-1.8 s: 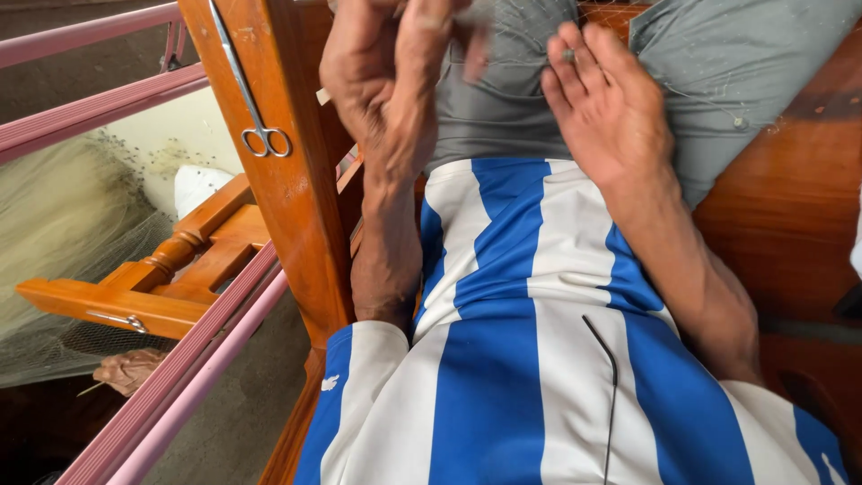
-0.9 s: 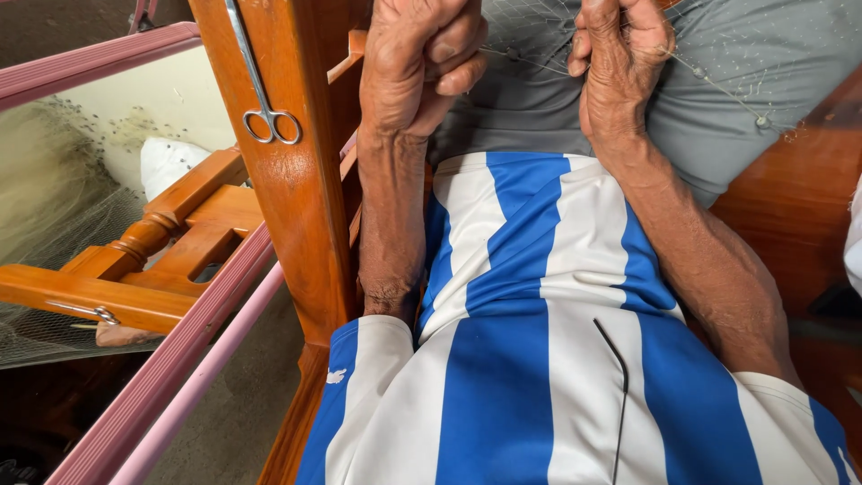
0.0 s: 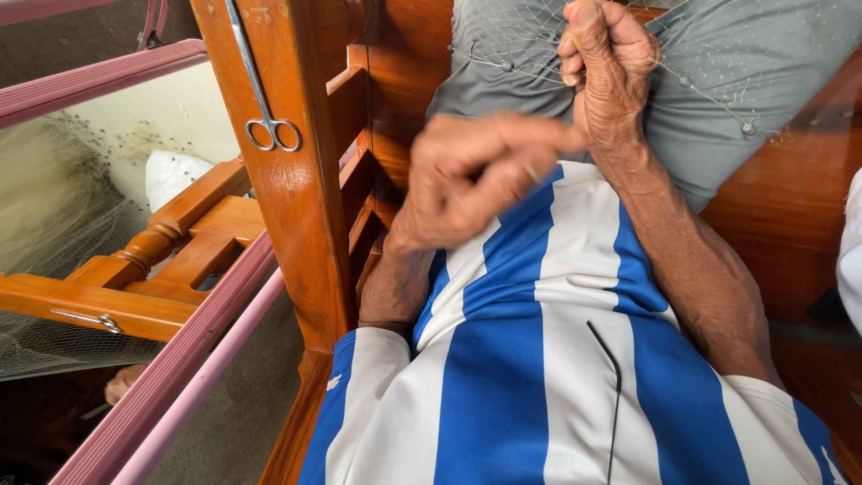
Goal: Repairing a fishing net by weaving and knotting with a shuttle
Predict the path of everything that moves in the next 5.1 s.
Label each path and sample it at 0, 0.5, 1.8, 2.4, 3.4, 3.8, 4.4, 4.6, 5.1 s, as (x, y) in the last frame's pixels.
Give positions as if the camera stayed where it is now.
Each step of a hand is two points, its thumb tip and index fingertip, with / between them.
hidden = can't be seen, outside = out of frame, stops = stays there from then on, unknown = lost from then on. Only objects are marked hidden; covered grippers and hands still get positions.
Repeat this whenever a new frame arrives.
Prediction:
wooden netting shuttle: hidden (713, 132) (535, 42) (589, 46) (470, 112) (461, 98) (519, 145) (443, 103) (580, 187)
fishing net with small weights: (606, 40) (587, 39) (584, 45) (608, 42) (591, 47) (587, 45) (588, 46) (592, 44) (595, 53)
left hand: (541, 157)/(572, 134) (688, 153)/(699, 136) (525, 29)/(520, 42) (589, 50)/(605, 30) (478, 129)/(472, 94) (506, 116)/(530, 93) (580, 166)/(599, 163) (522, 107)/(536, 94) (572, 185)/(583, 143)
right hand: (584, 9)/(569, 19) (559, 54)/outside (576, 35)/(580, 12) (564, 49)/(577, 11) (591, 16)/(585, 12) (564, 31)/(572, 13) (558, 31)/(571, 16) (566, 23)/(574, 18) (512, 215)/(549, 116)

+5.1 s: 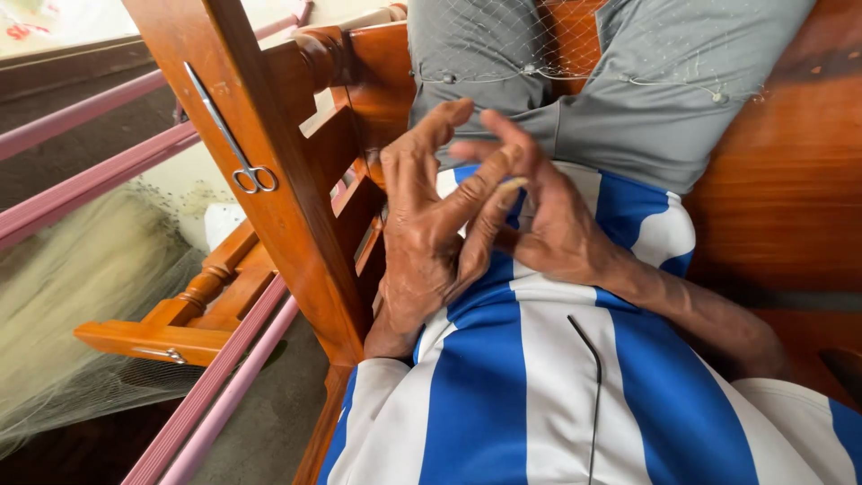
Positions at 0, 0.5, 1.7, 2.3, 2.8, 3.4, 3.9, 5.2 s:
wooden netting shuttle: (512, 186) (450, 179) (612, 141) (761, 190) (808, 167) (812, 169) (813, 170) (531, 41)
steel scissors: (234, 145) (234, 145) (581, 137) (499, 153) (474, 118) (470, 109) (473, 109) (488, 84)
left hand: (505, 185)/(505, 145) (243, 146)/(200, 113) (527, 156)/(540, 144) (492, 204)/(502, 139) (454, 162)/(484, 115) (454, 147)/(479, 103) (459, 147)/(480, 106) (473, 118)/(498, 72)
right hand: (479, 219)/(491, 123) (469, 183)/(439, 184) (580, 112)/(553, 99) (694, 154)/(676, 125) (818, 148)/(775, 121) (828, 153)/(774, 133) (827, 157)/(779, 134) (493, 51)/(479, 64)

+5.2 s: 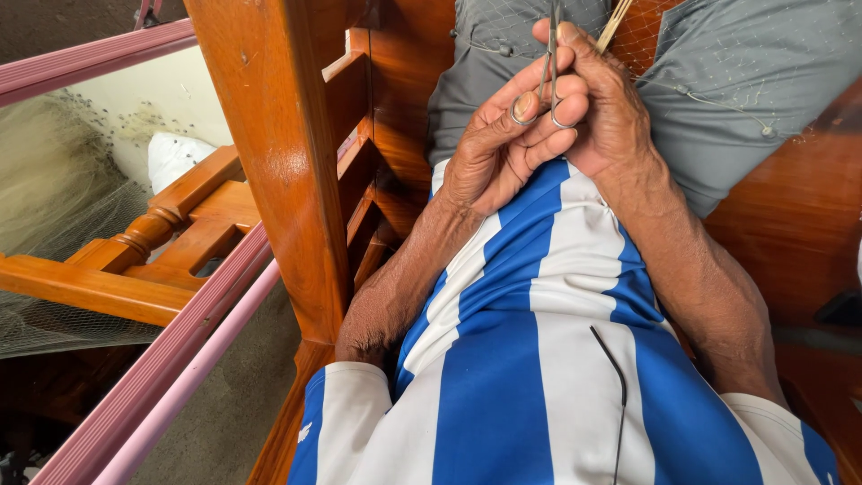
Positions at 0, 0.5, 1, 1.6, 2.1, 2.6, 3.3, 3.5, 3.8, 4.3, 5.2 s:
wooden netting shuttle: (612, 27) (609, 25) (608, 25) (805, 130) (733, 147) (633, 207) (627, 195) (586, 164) (548, 127) (536, 127) hidden
steel scissors: (550, 65) (549, 58) (550, 60) outside outside (228, 8) stops
fishing net with small weights: (626, 47) (627, 45) (630, 48) (732, 72) (732, 72) (732, 72) (732, 72) (732, 72) (732, 72) (732, 72) (732, 91)
left hand: (533, 100)/(562, 54) (534, 92)/(560, 45) (541, 98)/(560, 46) (222, 36)/(216, 3) (219, 55)/(245, 41) (664, 243)/(687, 184) (638, 207)/(644, 184) (621, 182)/(622, 174) (595, 141)/(589, 139) (582, 137)/(573, 140) (652, 47)/(643, 53)
right hand: (569, 28)/(544, 39) (569, 21)/(542, 29) (569, 20)/(541, 24) (737, 136)/(709, 123) (709, 164)/(666, 145) (597, 231)/(565, 227) (632, 195)/(641, 182) (664, 171)/(666, 170) (699, 162)/(696, 164) (712, 163)/(715, 171) (686, 148)/(681, 149)

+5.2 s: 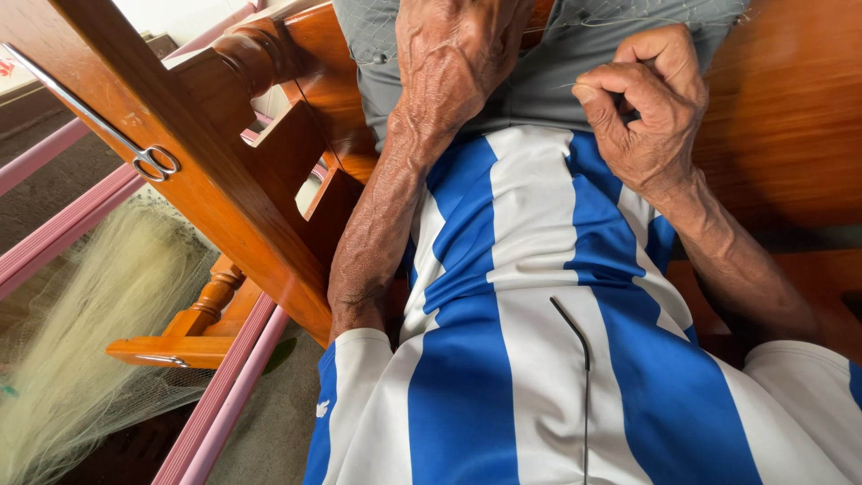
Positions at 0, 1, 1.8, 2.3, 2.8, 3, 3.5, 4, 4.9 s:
wooden netting shuttle: hidden hidden (692, 92) (532, 109) (512, 89) (536, 78) (611, 36) (554, 135) (561, 52)
fishing net with small weights: (572, 13) (551, 12) outside stops
left hand: outside/(499, 4) outside/(494, 16) (661, 72)/(686, 70) (534, 149)/(549, 119) (507, 114)/(528, 94) (523, 95)/(541, 80) (586, 57)/(606, 25) (542, 141)/(552, 145) (553, 71)/(573, 47)
right hand: (579, 81)/(586, 81) (574, 83)/(577, 89) (549, 95)/(558, 122) (543, 42)/(539, 57) (566, 74)/(567, 89) (563, 78)/(564, 93) (567, 56)/(568, 66) (564, 47)/(562, 58) (566, 38)/(574, 51)

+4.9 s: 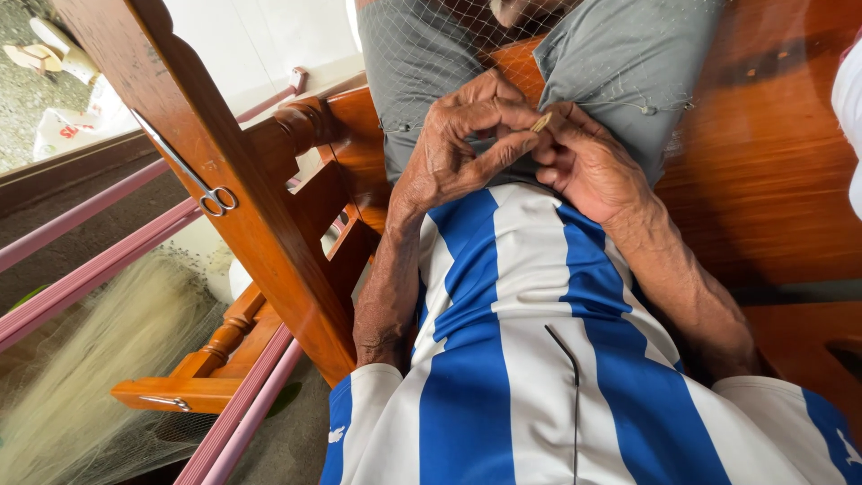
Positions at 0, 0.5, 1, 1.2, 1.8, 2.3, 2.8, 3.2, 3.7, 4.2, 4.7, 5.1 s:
wooden netting shuttle: (539, 125) (476, 180) (432, 218) (418, 231) (607, 274) (597, 244) (455, 20) (463, 20) (523, 81) (568, 117) (608, 248) (534, 162)
fishing net with small weights: (519, 54) (496, 79) (478, 85) (478, 87) (497, 69) (515, 77) (538, 74) (543, 73) (543, 65) (539, 47) (500, 80) (501, 83)
left hand: (534, 138)/(547, 122) (454, 189)/(464, 191) (489, 230)/(474, 229) (498, 263)/(500, 263) (590, 270)/(580, 271) (580, 252)/(572, 246) (524, 75)/(528, 63) (533, 77)/(531, 68) (519, 72)/(534, 62) (554, 108)/(561, 94) (575, 238)/(599, 223) (520, 188)/(529, 183)
right hand: (548, 119)/(555, 128) (542, 102)/(539, 113) (546, 101)/(543, 109) (551, 102)/(548, 111) (548, 91)/(550, 104) (567, 127)/(552, 123) (572, 103)/(548, 120) (569, 107)/(545, 123) (568, 101)/(546, 130) (578, 99)/(562, 122) (596, 90)/(580, 98) (596, 110)/(583, 91)

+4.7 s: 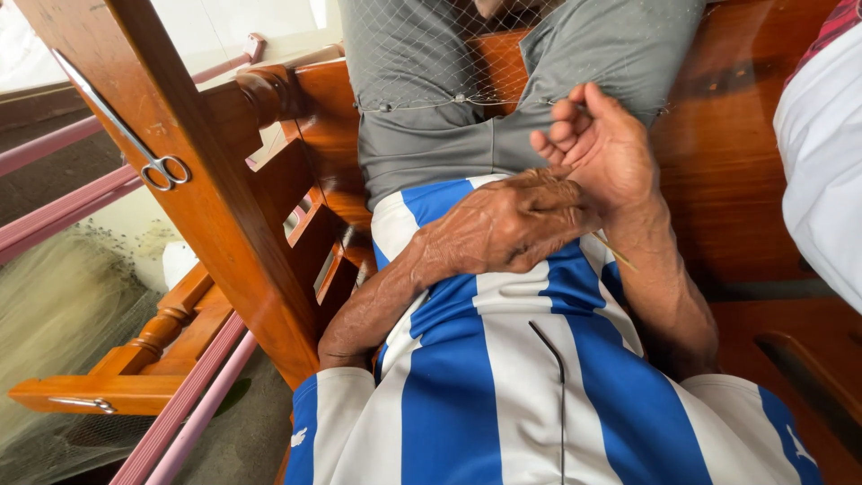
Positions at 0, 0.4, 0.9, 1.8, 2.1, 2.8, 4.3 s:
wooden netting shuttle: (606, 245) (541, 154) (498, 165) (384, 165) (416, 224) (524, 160) (566, 114)
fishing net with small weights: (509, 65) (510, 68) (517, 67) (517, 77) (518, 77) (521, 79) (551, 65)
left hand: (575, 234)/(597, 220) (527, 180)/(534, 175) (489, 184)/(492, 172) (403, 183)/(417, 179) (446, 230)/(451, 226) (486, 189)/(514, 155) (555, 114)/(578, 97)
right hand: (590, 87)/(574, 93) (589, 107)/(575, 87) (583, 137)/(564, 126) (554, 80)/(536, 89) (545, 81)/(543, 104) (528, 119)/(547, 83) (531, 122)/(538, 101)

